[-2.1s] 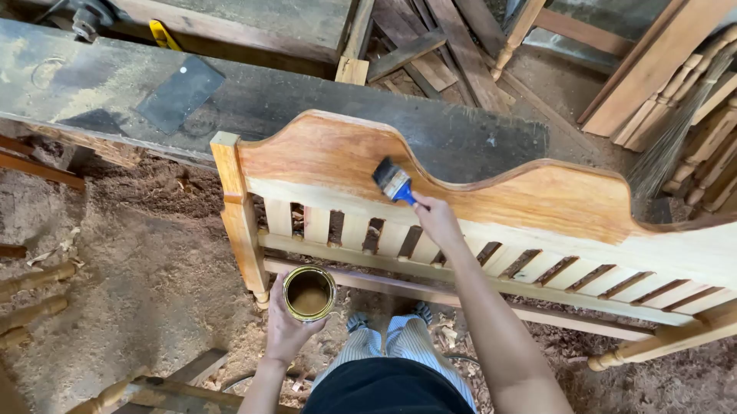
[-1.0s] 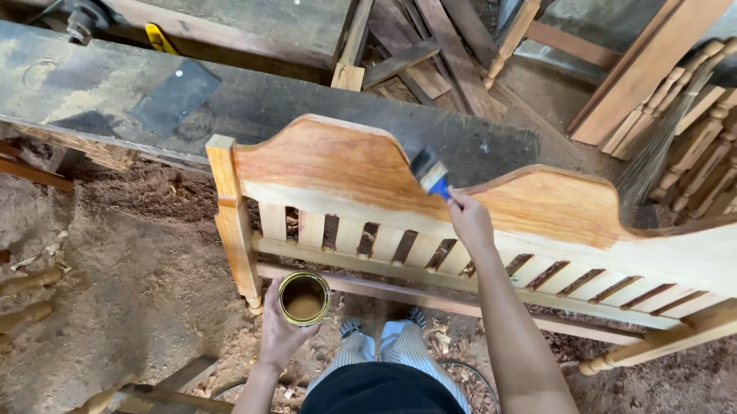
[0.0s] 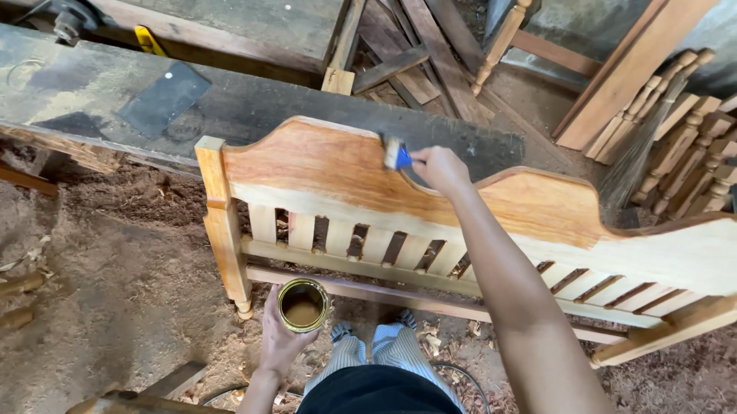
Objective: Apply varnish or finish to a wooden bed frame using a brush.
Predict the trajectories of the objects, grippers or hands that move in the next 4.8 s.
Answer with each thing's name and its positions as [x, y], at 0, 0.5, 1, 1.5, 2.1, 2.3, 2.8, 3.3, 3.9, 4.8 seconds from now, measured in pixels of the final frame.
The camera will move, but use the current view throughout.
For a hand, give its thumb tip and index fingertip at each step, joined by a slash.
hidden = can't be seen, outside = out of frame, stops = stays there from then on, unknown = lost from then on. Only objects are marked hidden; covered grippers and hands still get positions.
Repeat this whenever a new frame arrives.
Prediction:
blue-handled paintbrush: [400, 156] [465, 202] [423, 281] [420, 303] [468, 301] [482, 301] [517, 300] [556, 274] [622, 278] [668, 258]
open tin of varnish: [302, 306] [318, 294] [367, 284] [395, 294] [447, 305] [471, 306] [511, 302] [540, 277] [579, 255] [563, 292]
left hand: [320, 331]/[271, 286] [333, 317]/[290, 271] [370, 310]/[357, 256] [396, 325]/[396, 264] [448, 337]/[455, 276] [475, 339]/[482, 282] [508, 328]/[522, 275] [539, 310]/[552, 255] [569, 287]/[577, 229] [561, 315]/[553, 273]
right hand: [416, 168]/[413, 159] [479, 214]/[478, 209] [450, 293]/[445, 285] [444, 311]/[444, 310] [457, 298]/[457, 300] [470, 308]/[471, 307] [531, 308]/[531, 303] [576, 278]/[577, 279] [646, 308]/[642, 311] [667, 285]/[667, 285]

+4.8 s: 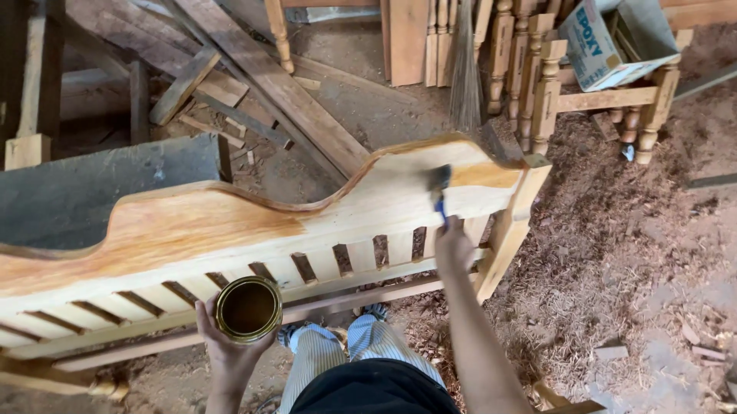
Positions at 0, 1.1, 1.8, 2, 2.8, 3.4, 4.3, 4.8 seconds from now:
blue-handled paintbrush: [439, 197] [508, 217] [501, 215] [442, 196] [463, 168] [473, 179] [486, 160] [381, 184]
open tin of varnish: [248, 309] [236, 314] [243, 312] [247, 311] [243, 324] [246, 321] [235, 328] [237, 329]
left hand: [275, 328]/[193, 306] [264, 338]/[182, 305] [265, 336]/[191, 304] [270, 338]/[197, 300] [271, 346]/[191, 317] [271, 341]/[192, 311] [265, 347]/[182, 323] [266, 349]/[182, 325]
right hand: [443, 227]/[448, 224] [508, 239]/[510, 246] [495, 234]/[500, 236] [438, 226]/[442, 223] [475, 189]/[471, 195] [491, 201]/[495, 195] [500, 183]/[507, 186] [399, 205]/[403, 196]

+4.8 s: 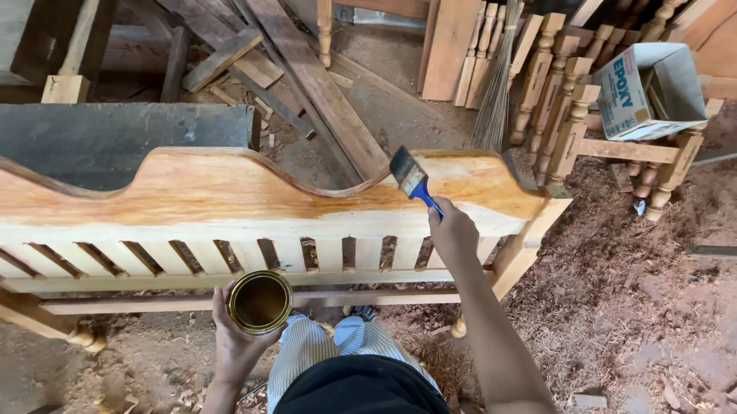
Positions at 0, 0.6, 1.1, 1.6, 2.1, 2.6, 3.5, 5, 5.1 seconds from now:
blue-handled paintbrush: [417, 186] [459, 193] [435, 209] [419, 202] [486, 208] [416, 200] [393, 225] [550, 219] [558, 208]
open tin of varnish: [260, 302] [248, 310] [235, 314] [227, 316] [222, 323] [217, 321] [258, 296] [285, 291] [283, 290]
left hand: [283, 328]/[212, 289] [274, 334]/[197, 298] [264, 338]/[184, 306] [257, 341]/[176, 309] [251, 346]/[167, 316] [249, 344]/[160, 312] [275, 327]/[215, 274] [299, 320]/[249, 265] [296, 319]/[245, 265]
right hand: [432, 209]/[436, 201] [468, 221]/[473, 212] [450, 214]/[457, 212] [425, 216]/[431, 217] [474, 220]/[480, 214] [422, 229]/[419, 228] [394, 250]/[387, 251] [544, 231]/[541, 234] [557, 219]/[555, 218]

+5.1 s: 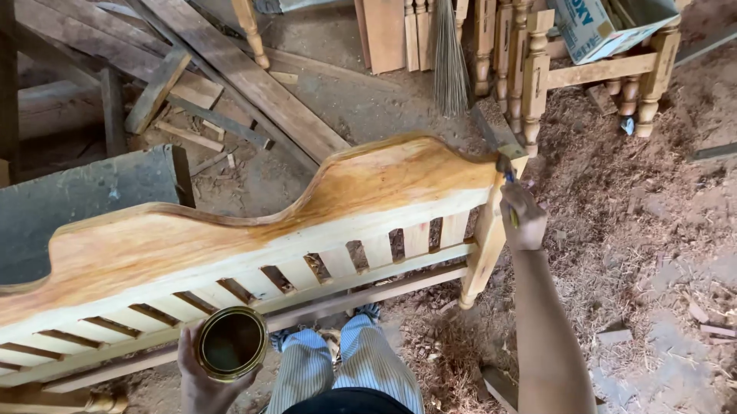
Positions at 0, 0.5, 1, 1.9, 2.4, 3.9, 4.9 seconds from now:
blue-handled paintbrush: [509, 181] [492, 207] [346, 230] [445, 210] [403, 199] [423, 222] [472, 211]
open tin of varnish: [231, 343] [234, 341] [240, 334] [236, 349] [229, 353] [171, 404] [252, 351]
left hand: [255, 368]/[178, 331] [259, 366]/[185, 328] [261, 363]/[193, 320] [261, 367]/[189, 334] [254, 374]/[185, 336] outside/[113, 408] [273, 375]/[217, 333]
right hand: [511, 192]/[508, 192] [493, 212]/[495, 205] [341, 247]/[339, 239] [435, 218]/[437, 213] [396, 209]/[391, 207] [414, 227]/[415, 223] [469, 222]/[465, 218]

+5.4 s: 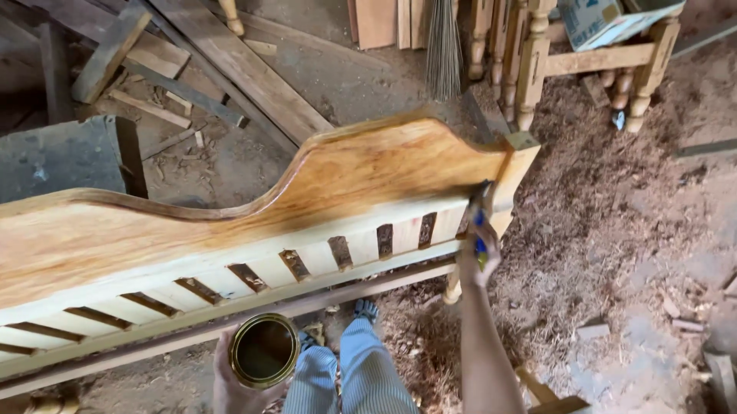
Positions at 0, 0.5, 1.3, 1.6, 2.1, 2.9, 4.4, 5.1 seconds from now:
blue-handled paintbrush: [479, 217] [496, 217] [542, 223] [518, 209] [484, 217] [433, 226] [298, 367] [142, 413]
open tin of varnish: [264, 351] [264, 358] [263, 370] [279, 364] [287, 363] [281, 360] [270, 373] [147, 403]
left hand: [291, 381]/[223, 335] [291, 388]/[219, 348] [291, 398]/[220, 364] [302, 393]/[236, 354] [310, 393]/[244, 351] [304, 386]/[237, 349] [294, 402]/[235, 348] outside/[91, 389]
right hand: [471, 231]/[471, 228] [483, 225]/[487, 221] [534, 231]/[530, 230] [521, 218]/[516, 215] [479, 229]/[478, 225] [433, 242]/[434, 238] [310, 356]/[309, 360] outside/[146, 411]

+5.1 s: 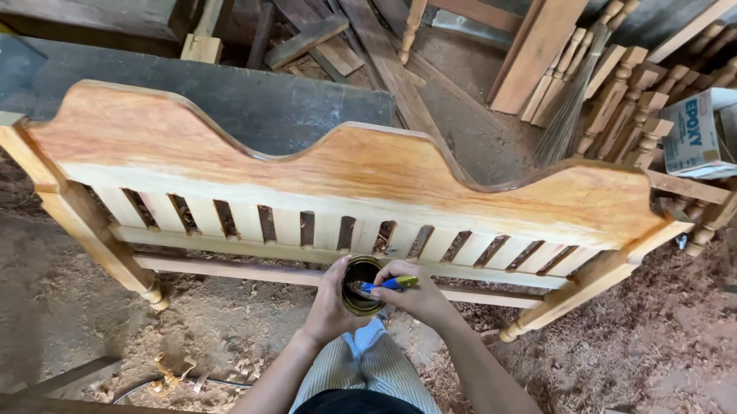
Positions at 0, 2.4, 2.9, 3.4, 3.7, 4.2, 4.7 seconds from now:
blue-handled paintbrush: [378, 286] [348, 289] [336, 264] [311, 256] [306, 251] [319, 249] [353, 256]
open tin of varnish: [363, 286] [328, 292] [319, 272] [302, 271] [299, 266] [313, 263] [346, 266]
left hand: [371, 315]/[342, 260] [335, 312]/[316, 262] [331, 298]/[289, 246] [319, 285]/[268, 263] [318, 279]/[265, 262] [330, 275]/[282, 260] [360, 278]/[324, 255]

